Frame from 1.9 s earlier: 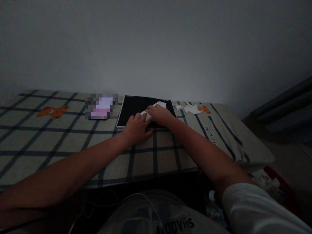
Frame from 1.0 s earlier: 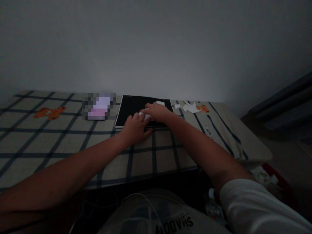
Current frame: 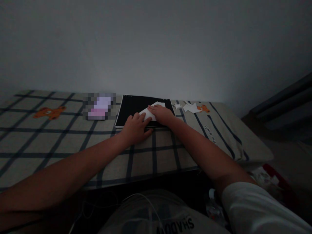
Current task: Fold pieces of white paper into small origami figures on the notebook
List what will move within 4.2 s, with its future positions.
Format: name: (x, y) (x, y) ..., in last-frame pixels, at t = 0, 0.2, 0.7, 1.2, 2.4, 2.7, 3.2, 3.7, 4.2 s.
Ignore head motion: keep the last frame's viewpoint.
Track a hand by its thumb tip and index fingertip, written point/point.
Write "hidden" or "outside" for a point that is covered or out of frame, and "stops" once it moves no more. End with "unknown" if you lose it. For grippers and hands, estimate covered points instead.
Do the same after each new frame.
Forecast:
left hand: (153, 129)/(151, 118) (153, 129)/(151, 118) (153, 129)/(151, 118) (153, 129)/(151, 119) (141, 111)/(145, 110) (137, 112)/(143, 111) (133, 118)/(138, 116) (129, 122)/(131, 121) (126, 124)/(125, 126)
right hand: (154, 113)/(147, 109) (155, 112)/(150, 106) (158, 110)/(154, 103) (155, 117)/(148, 111) stops

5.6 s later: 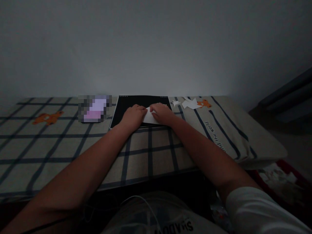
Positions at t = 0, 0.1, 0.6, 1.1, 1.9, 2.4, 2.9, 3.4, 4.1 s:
folded white paper sheet: (149, 115) (149, 115) (152, 115) (153, 118) (153, 116) (151, 116) (154, 109) (150, 101) (147, 102)
left hand: (144, 114)/(146, 113) (144, 114)/(146, 113) (143, 114)/(146, 113) (150, 117)/(151, 114) (151, 121)/(152, 115) (144, 109)/(147, 104) (146, 111)/(149, 102) (136, 104)/(141, 100) (142, 108)/(142, 102)
right hand: (153, 113)/(149, 112) (153, 113)/(149, 113) (158, 111)/(156, 107) (158, 112)/(156, 110) (161, 110)/(159, 108) (158, 107)/(155, 104) (164, 98)/(163, 97) (168, 95)/(166, 94) (167, 90)/(165, 97)

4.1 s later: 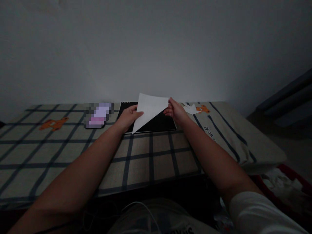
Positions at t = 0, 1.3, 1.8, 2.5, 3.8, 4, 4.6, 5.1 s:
folded white paper sheet: (149, 108) (147, 116) (147, 116) (152, 130) (157, 131) (157, 132) (158, 129) (156, 120)
left hand: (144, 114)/(144, 108) (137, 106)/(137, 109) (143, 112)/(138, 107) (153, 116)/(153, 119) (156, 120)/(154, 120) (156, 119)/(155, 120) (155, 122)/(156, 120) (151, 117)/(151, 114)
right hand: (167, 97)/(165, 103) (165, 106)/(163, 105) (162, 106)/(161, 104) (156, 113)/(153, 106) (154, 111)/(155, 114) (155, 112)/(156, 114) (157, 109)/(158, 111) (162, 103)/(163, 104)

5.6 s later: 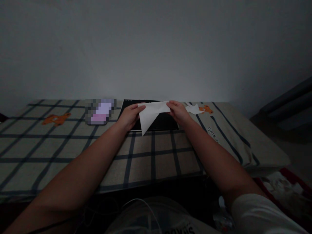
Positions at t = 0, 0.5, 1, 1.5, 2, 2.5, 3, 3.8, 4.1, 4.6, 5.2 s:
folded white paper sheet: (150, 113) (150, 113) (150, 114) (150, 115) (150, 113) (149, 114) (151, 114) (153, 118) (154, 119) (154, 120) (155, 122)
left hand: (147, 107)/(147, 105) (147, 107)/(147, 108) (148, 106)/(146, 109) (148, 107)/(146, 110) (145, 104)/(143, 107) (146, 105)/(144, 107) (149, 108)/(146, 110) (151, 113)/(149, 112) (152, 113)/(150, 113) (152, 115)/(150, 114) (152, 116)/(151, 116)
right hand: (165, 103)/(167, 104) (163, 103)/(165, 104) (163, 103)/(165, 105) (163, 103)/(165, 106) (164, 104)/(166, 106) (163, 110)/(164, 110) (163, 111)/(164, 112) (162, 116)/(164, 119) stops

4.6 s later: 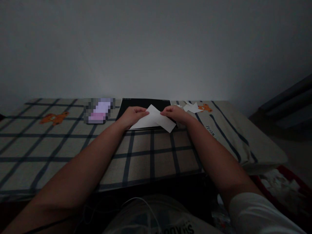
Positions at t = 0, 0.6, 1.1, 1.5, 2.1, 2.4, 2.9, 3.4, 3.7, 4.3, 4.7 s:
folded white paper sheet: (153, 118) (154, 120) (155, 123) (155, 124) (155, 126) (155, 126) (153, 118) (150, 122) (145, 113) (149, 122) (149, 125)
left hand: (151, 113)/(149, 113) (151, 115)/(150, 115) (152, 117)/(151, 117) (152, 118)/(151, 118) (153, 120)/(153, 119) (152, 120)/(153, 120) (150, 112)/(148, 113) (150, 109)/(148, 113) (140, 103)/(139, 107) (145, 113)/(145, 115) (150, 116)/(149, 117)
right hand: (160, 114)/(164, 118) (159, 115)/(164, 118) (158, 115)/(161, 118) (157, 114)/(160, 118) (157, 113)/(160, 117) (155, 112)/(159, 117) (159, 114)/(161, 117) (156, 116)/(160, 119) (162, 112)/(165, 115) (164, 109)/(165, 111) (161, 113)/(160, 114)

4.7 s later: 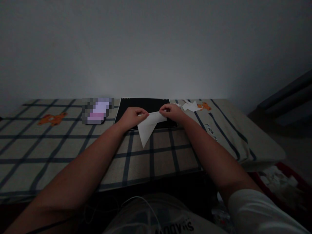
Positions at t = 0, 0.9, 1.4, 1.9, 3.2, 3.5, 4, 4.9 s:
folded white paper sheet: (148, 124) (148, 123) (149, 122) (148, 123) (150, 121) (152, 119) (151, 117) (145, 123)
left hand: (149, 115)/(148, 117) (148, 114)/(148, 115) (147, 113)/(147, 115) (147, 114)/(148, 115) (142, 115)/(143, 115) (141, 115)/(141, 115) (139, 113)/(137, 114) (146, 113)/(146, 114)
right hand: (160, 112)/(160, 113) (164, 112)/(162, 112) (166, 110)/(163, 110) (160, 112)/(158, 113) (161, 110)/(160, 112) (163, 108)/(163, 110) (165, 108)/(164, 110) (161, 112)/(159, 113)

